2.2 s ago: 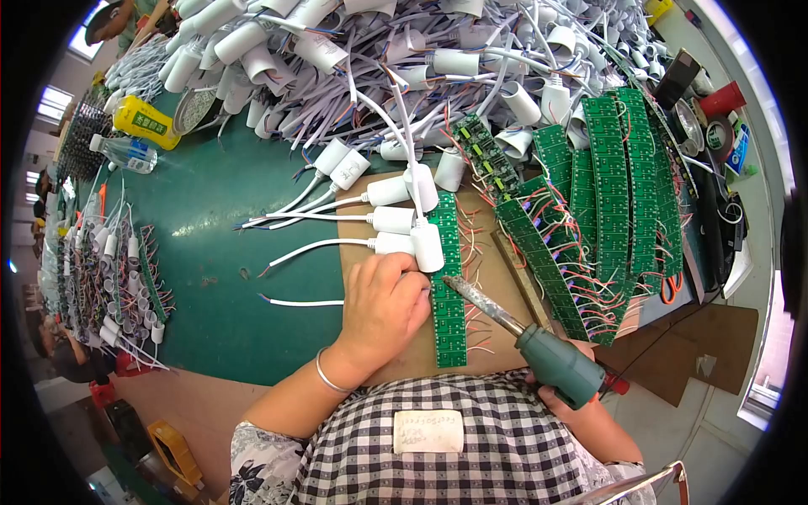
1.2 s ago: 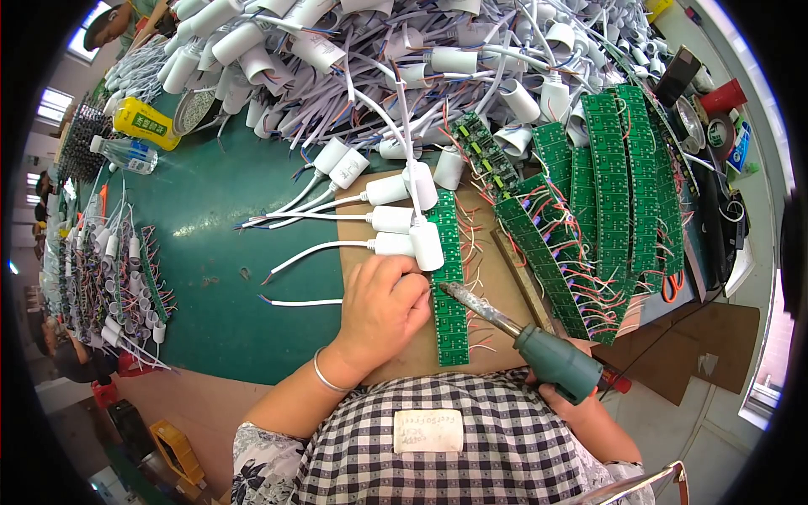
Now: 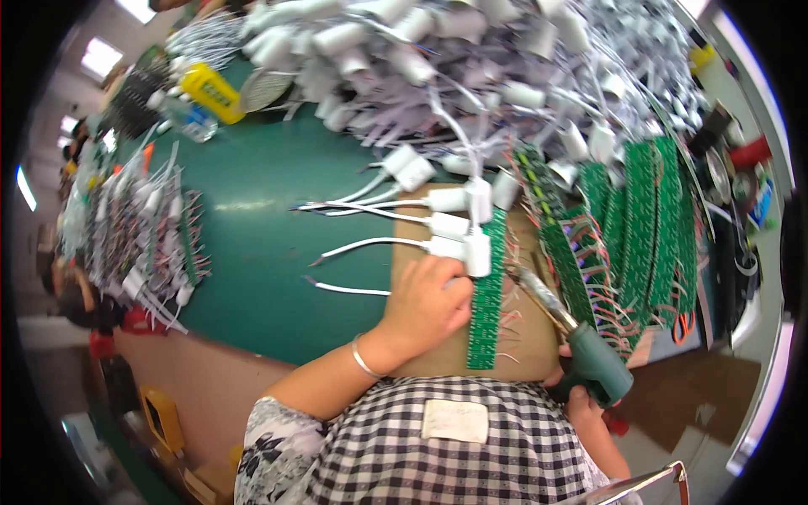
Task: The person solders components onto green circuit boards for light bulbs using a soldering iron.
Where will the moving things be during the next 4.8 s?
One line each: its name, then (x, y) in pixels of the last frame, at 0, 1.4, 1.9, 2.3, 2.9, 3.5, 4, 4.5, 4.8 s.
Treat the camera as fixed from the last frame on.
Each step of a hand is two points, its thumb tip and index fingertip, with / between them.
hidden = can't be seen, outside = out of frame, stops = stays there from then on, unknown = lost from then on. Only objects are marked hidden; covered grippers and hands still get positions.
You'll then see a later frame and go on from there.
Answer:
green soldering gun: (593, 360) (570, 336) (525, 328) (527, 322) (536, 324) (535, 323) (578, 337) (621, 352) (594, 371)
white lamp socket with cable: (423, 294) (436, 287) (436, 287) (436, 287) (436, 287) (436, 287) (436, 287) (441, 274) (437, 283)
white lamp socket with cable: (415, 174) (429, 342) (444, 358) (457, 358) (457, 353) (455, 358) (403, 339) (419, 315) (408, 322)
left hand: (464, 301)/(463, 292) (461, 355)/(465, 345) (480, 363)/(482, 356) (471, 361)/(475, 347) (479, 354)/(478, 348) (475, 355)/(475, 354) (436, 334)/(436, 326) (458, 313)/(455, 310) (444, 321)/(444, 315)
right hand: (575, 387)/(572, 344) (511, 365)/(513, 343) (485, 360)/(501, 317) (490, 351)/(494, 336) (491, 350)/(496, 332) (490, 351)/(496, 335) (525, 374)/(533, 311) (579, 388)/(575, 327) (565, 401)/(562, 361)

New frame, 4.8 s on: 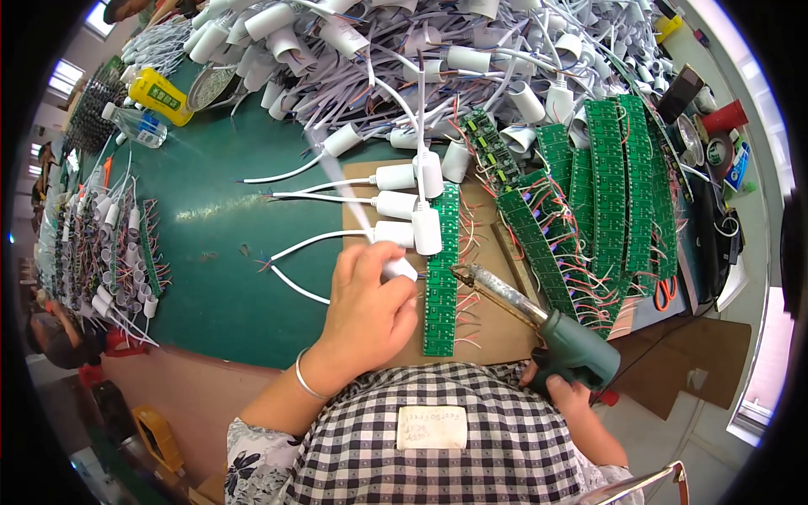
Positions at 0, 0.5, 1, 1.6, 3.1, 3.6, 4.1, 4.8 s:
green soldering gun: (576, 347) (622, 319) (611, 327) (562, 373) (556, 378) (549, 371) (583, 365) (559, 362)
white lamp socket with cable: (396, 266) (430, 236) (421, 259) (420, 252) (424, 249) stops
white lamp socket with cable: (366, 309) (380, 276) (394, 325) (387, 304) (392, 303) stops
green circuit board strip: (442, 271) (442, 271) (460, 270) stops
left hand: (407, 306)/(406, 299) (434, 280)/(431, 270) (433, 340)/(434, 334) (425, 293)/(423, 290) (430, 289)/(425, 292) stops
right hand: (547, 380)/(540, 338) (598, 359)/(581, 284) (589, 367)/(573, 300) (529, 387)/(531, 358) (534, 398)/(534, 356) (516, 395)/(529, 357) (545, 384)/(544, 356) (528, 384)/(531, 359)

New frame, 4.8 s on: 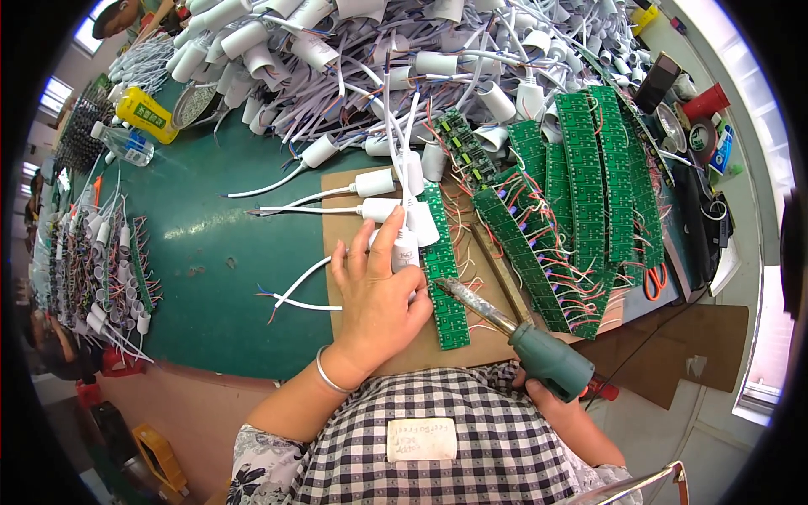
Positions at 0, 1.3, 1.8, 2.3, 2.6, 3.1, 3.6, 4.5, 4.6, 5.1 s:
green soldering gun: (549, 359) (574, 345) (579, 333) (578, 334) (581, 338) (571, 346) (573, 349) (553, 370) (550, 369) (544, 369)
white lamp socket with cable: (377, 306) (379, 303) (384, 304) (404, 286) stops
white lamp socket with cable: (318, 151) (318, 151) (318, 151) (314, 160) (333, 202) (373, 344) (376, 332) (383, 325) stops
left hand: (416, 290)/(409, 292) (420, 286)/(410, 290) (427, 286)/(416, 289) (335, 157)/(321, 128) (339, 220)/(339, 174) (410, 345)/(404, 335) (407, 326)/(410, 323) (418, 308)/(416, 308) stops
right hand: (520, 383)/(521, 358) (545, 371)/(537, 329) (554, 363)/(546, 326) (553, 362)/(545, 326) (556, 363)/(549, 326) (544, 377)/(531, 333) (545, 380)/(537, 336) (529, 393)/(526, 362) (525, 392)/(524, 368) (516, 398)/(520, 369)

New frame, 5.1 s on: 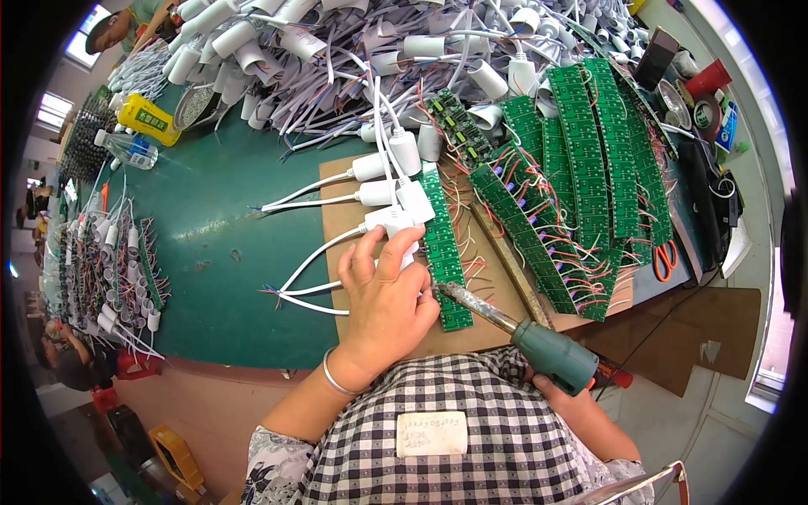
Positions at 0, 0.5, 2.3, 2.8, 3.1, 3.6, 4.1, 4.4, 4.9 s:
green soldering gun: (553, 353) (611, 327) (558, 373) (549, 367) (563, 374) (587, 352) (596, 338) (596, 335) (603, 339)
white lamp socket with cable: (385, 309) (386, 309) (388, 306) (389, 306) (390, 306) (403, 300) (404, 287) stops
white lamp socket with cable: hidden hidden hidden hidden hidden hidden hidden outside (230, 170)
left hand: (418, 295)/(416, 293) (419, 292)/(416, 290) (428, 284)/(424, 283) (429, 285)/(425, 285) (429, 285)/(424, 283) (439, 282)/(433, 276) (252, 70)/(233, 59) outside (229, 210)/(234, 199)
right hand: (524, 384)/(528, 354) (556, 357)/(559, 288) (524, 377)/(529, 360) (523, 371)/(522, 367) (526, 377)/(527, 361) (549, 365)/(554, 324) (561, 358)/(561, 309) (561, 355)/(560, 307) (569, 360)/(561, 311)

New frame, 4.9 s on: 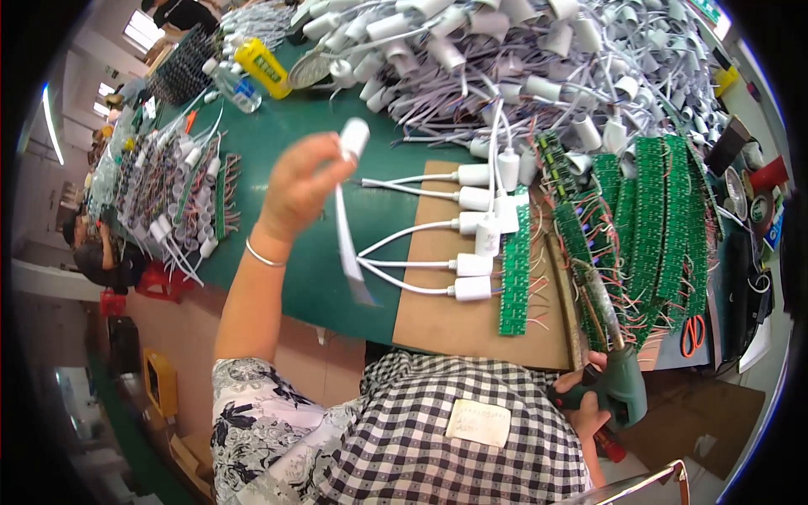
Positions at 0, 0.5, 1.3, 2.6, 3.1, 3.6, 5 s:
green soldering gun: (622, 384) (625, 373) (575, 332) (573, 323) (549, 328) (592, 335) (569, 408)
white lamp socket with cable: (352, 138) (348, 194) (456, 326) (474, 334) (472, 329) (443, 309) (446, 315)
white lamp socket with cable: (341, 72) (344, 158) stops
left hand: (337, 172)/(349, 163) (352, 204)/(340, 186) (483, 334)/(485, 328) (492, 341)/(493, 339) (488, 331)/(487, 331) (478, 307)/(478, 303) (487, 310)/(486, 308)
right hand: (590, 394)/(593, 352) (592, 385)/(598, 348) (512, 356)/(518, 336) (519, 341)/(528, 324) (504, 349)/(516, 328) (524, 353)/(546, 319) (556, 406)/(557, 387)

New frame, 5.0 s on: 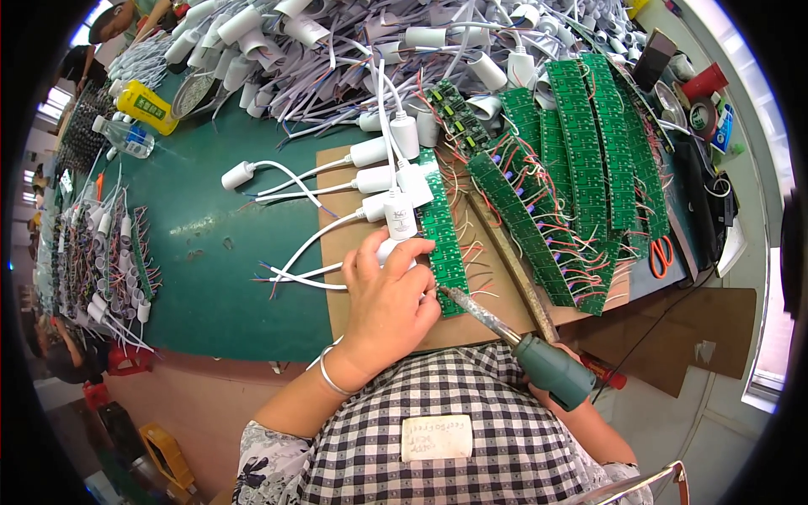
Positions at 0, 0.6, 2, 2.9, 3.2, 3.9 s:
green soldering gun: (550, 369) (576, 369) (558, 286) (557, 364) (553, 362) (585, 288)
right hand: (535, 370)/(531, 349) (534, 387)/(536, 349) (521, 329)/(518, 268) (534, 378)/(532, 357) (528, 381)/(528, 353) (546, 331)/(528, 268)

